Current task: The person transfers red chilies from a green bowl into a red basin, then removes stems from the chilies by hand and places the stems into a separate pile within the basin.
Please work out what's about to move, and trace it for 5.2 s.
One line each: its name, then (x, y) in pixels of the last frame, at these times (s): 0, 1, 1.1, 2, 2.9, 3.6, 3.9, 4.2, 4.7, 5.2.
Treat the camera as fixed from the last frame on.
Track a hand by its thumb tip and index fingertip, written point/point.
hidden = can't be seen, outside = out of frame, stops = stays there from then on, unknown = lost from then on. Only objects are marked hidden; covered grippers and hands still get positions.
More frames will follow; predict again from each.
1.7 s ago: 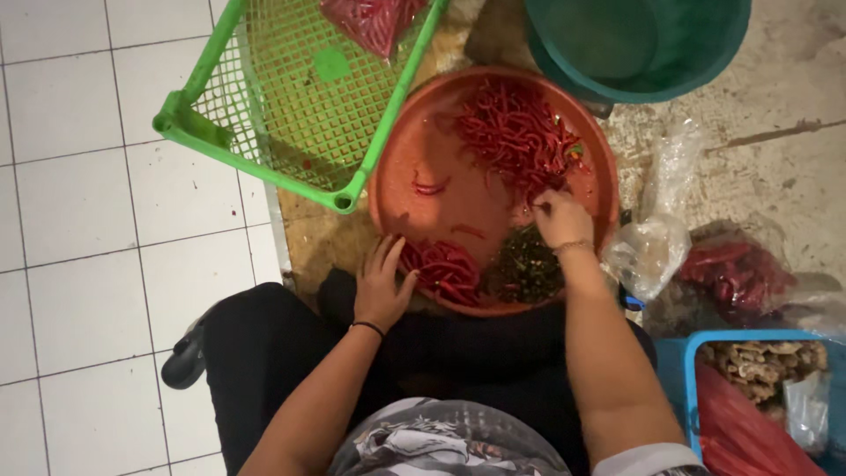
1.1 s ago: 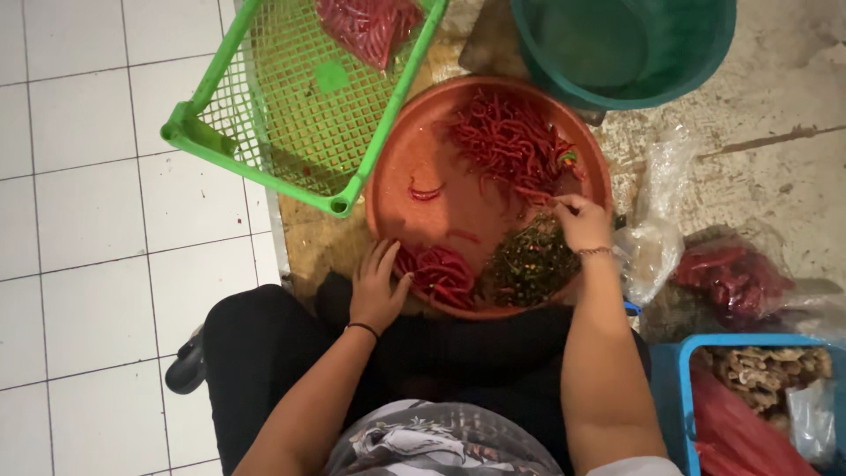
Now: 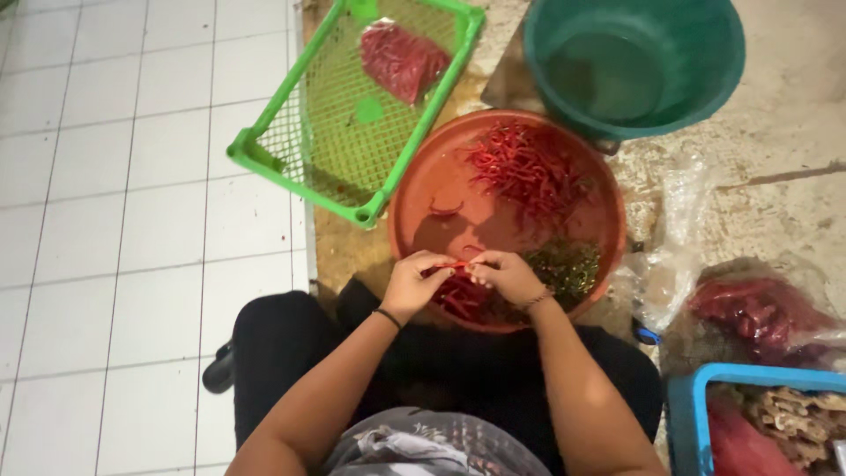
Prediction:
thin red chili: (459, 266) (445, 221) (448, 220) (431, 227) hidden hidden hidden hidden hidden hidden
left hand: (449, 271)/(451, 261) (447, 231)/(443, 211) (455, 237)/(451, 209) (427, 216)/(431, 218) (442, 235)/(449, 203) (474, 230)/(476, 225) (465, 225)/(462, 223) (466, 227)/(464, 221) (460, 224)/(461, 222) (466, 235)/(467, 228)
right hand: (472, 267)/(466, 269) (509, 243)/(506, 226) (505, 245)/(494, 233) (525, 238)/(518, 229) (512, 270)/(514, 254) (483, 265)/(471, 254) (474, 253)/(466, 253) (468, 260)/(460, 266) (470, 266)/(460, 268) (511, 232)/(506, 231)

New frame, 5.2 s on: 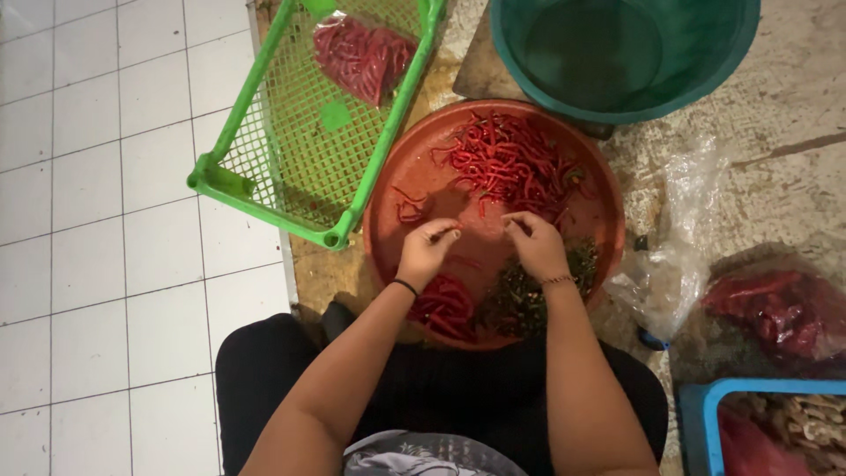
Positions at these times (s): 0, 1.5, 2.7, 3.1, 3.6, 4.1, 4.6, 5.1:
thin curved red chili: (452, 231) (451, 255) (420, 223) hidden hidden hidden hidden hidden
small red chili: hidden hidden hidden hidden (522, 203) (465, 221) (468, 234) (488, 233)
left hand: (460, 229)/(461, 222) (454, 260)/(456, 248) (424, 226)/(417, 213) (445, 253)/(436, 228) (466, 242)/(469, 234) (455, 231)/(460, 222) (464, 245)/(461, 240) (380, 244)/(363, 234)
right hand: (509, 222)/(504, 219) (523, 219)/(516, 216) (536, 226)/(537, 220) (514, 227)/(529, 224) (520, 201)/(518, 206) (475, 249)/(475, 248) (478, 235)/(475, 227) (489, 234)/(491, 236)

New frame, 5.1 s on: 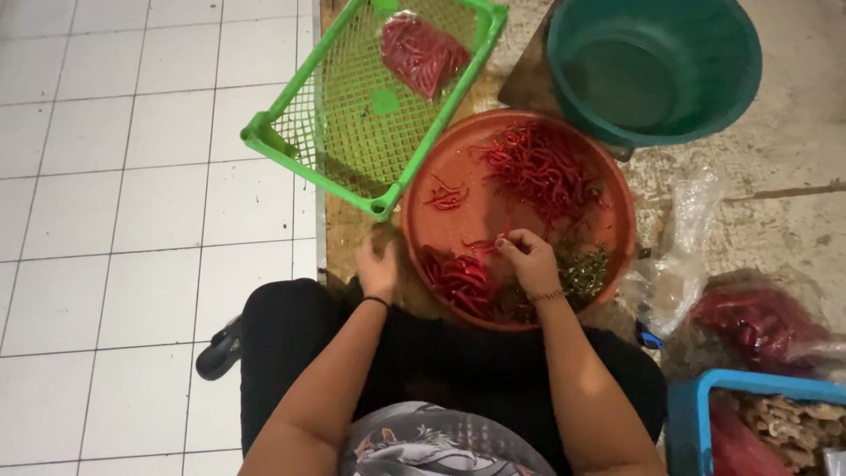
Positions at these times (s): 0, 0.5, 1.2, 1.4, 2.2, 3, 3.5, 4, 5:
small red chili: (500, 239) (509, 260) (499, 260) hidden hidden hidden hidden hidden hidden
plump red chili: hidden hidden hidden hidden (514, 255) (497, 265) (496, 293) (484, 301) hidden
left hand: (393, 237)/(378, 226) (401, 252)/(370, 243) (408, 286)/(374, 273) (407, 286)/(373, 273) (399, 285)/(371, 274) (409, 283)/(377, 271) (410, 284)/(381, 275) (413, 286)/(382, 278) (410, 286)/(377, 274)
right hand: (501, 240)/(502, 243) (497, 259)/(505, 272) (498, 256)/(502, 266) (556, 276)/(560, 273) (519, 266)/(521, 264) (503, 270)/(500, 272) (504, 293)/(493, 288) (493, 303)/(486, 294) (470, 238)/(465, 226)

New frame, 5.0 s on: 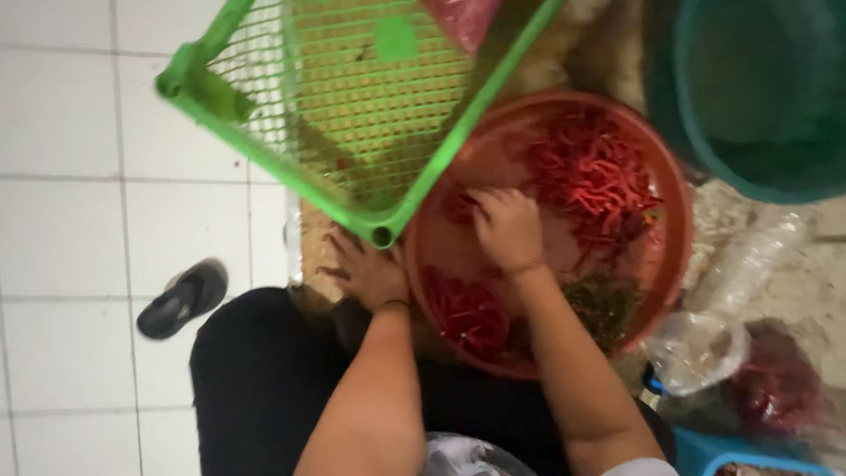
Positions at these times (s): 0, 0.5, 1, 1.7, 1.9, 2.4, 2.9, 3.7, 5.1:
curved red chili: hidden (609, 236) (603, 209) (555, 214) (479, 194) hidden hidden hidden hidden
short red chili: hidden hidden hidden hidden hidden hidden hidden (569, 223) (491, 228)
left hand: (392, 239)/(354, 221) (378, 231)/(340, 214) (369, 230)/(327, 213) (379, 235)/(341, 214) (384, 234)/(344, 216) (386, 236)/(349, 219) (370, 232)/(329, 213) (373, 234)/(339, 217) (384, 235)/(346, 217)
right hand: (477, 206)/(473, 190) (592, 236)/(612, 237) (608, 227)/(607, 214) (563, 230)/(557, 219) (501, 217)/(500, 205) (560, 228)/(563, 215) (589, 211)/(596, 200) (576, 220)/(571, 215) (502, 219)/(494, 219)

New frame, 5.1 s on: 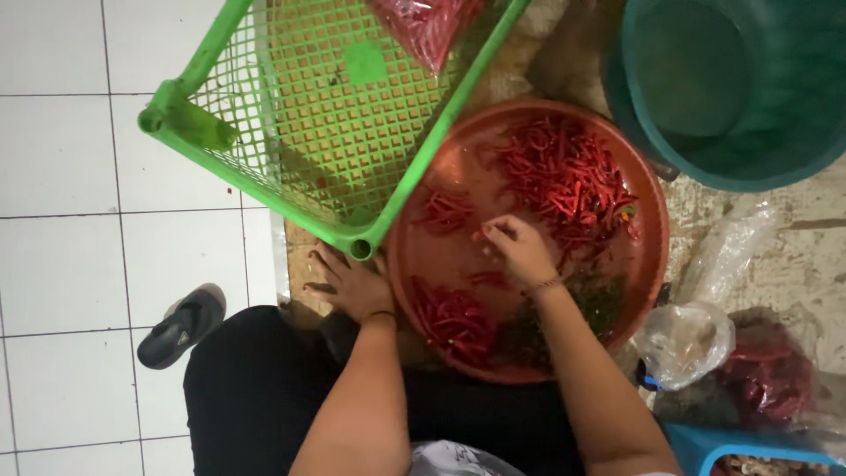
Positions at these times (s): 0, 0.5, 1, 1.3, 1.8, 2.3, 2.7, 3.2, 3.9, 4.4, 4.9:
long red chili: hidden hidden hidden hidden (582, 196) (510, 236) (466, 235) (448, 247) (479, 254) hidden hidden
left hand: (376, 251)/(337, 235) (373, 249)/(333, 235) (338, 219)/(301, 207) (335, 209)/(302, 190) (350, 220)/(335, 191) (445, 240)/(453, 232) (455, 240)/(461, 236) (439, 240)/(446, 237) (427, 263)/(430, 256) (428, 283)/(427, 267) (424, 288)/(422, 270)
right hand: (488, 227)/(481, 228) (577, 261)/(579, 247) (570, 235)/(573, 228) (554, 212)/(552, 202) (579, 194)/(583, 188) (529, 232)/(525, 224) (485, 247)/(481, 227) (455, 258)/(450, 255) (487, 257)/(492, 246) (504, 237)/(515, 220) (500, 246)/(507, 223)

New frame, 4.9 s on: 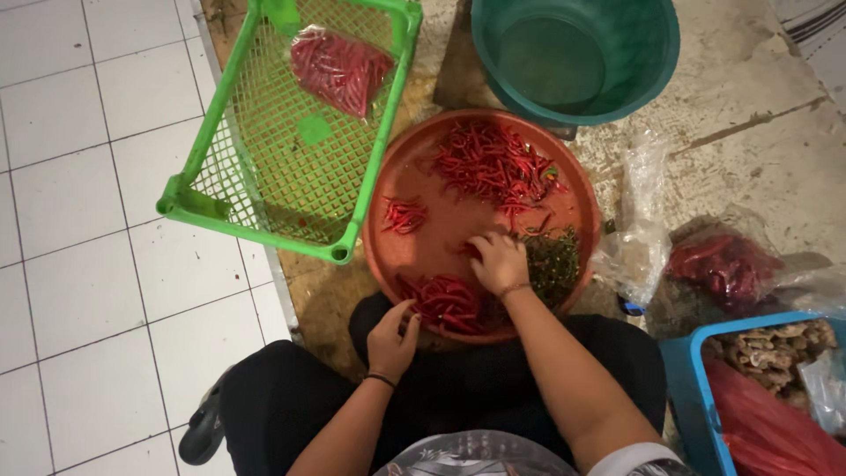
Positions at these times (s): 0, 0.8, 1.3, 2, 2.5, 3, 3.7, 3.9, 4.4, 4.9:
slender red chili: hidden (520, 213) (482, 245) (476, 246) hidden hidden hidden hidden hidden hidden
right hand: (473, 260)/(472, 239) (527, 212)/(531, 206) (491, 248)/(494, 242) (493, 242)/(490, 231) (496, 246)/(493, 240) (495, 228)/(493, 223) (486, 236)/(485, 230) (487, 235)/(488, 231) (480, 255)/(483, 229) (473, 263)/(475, 241)

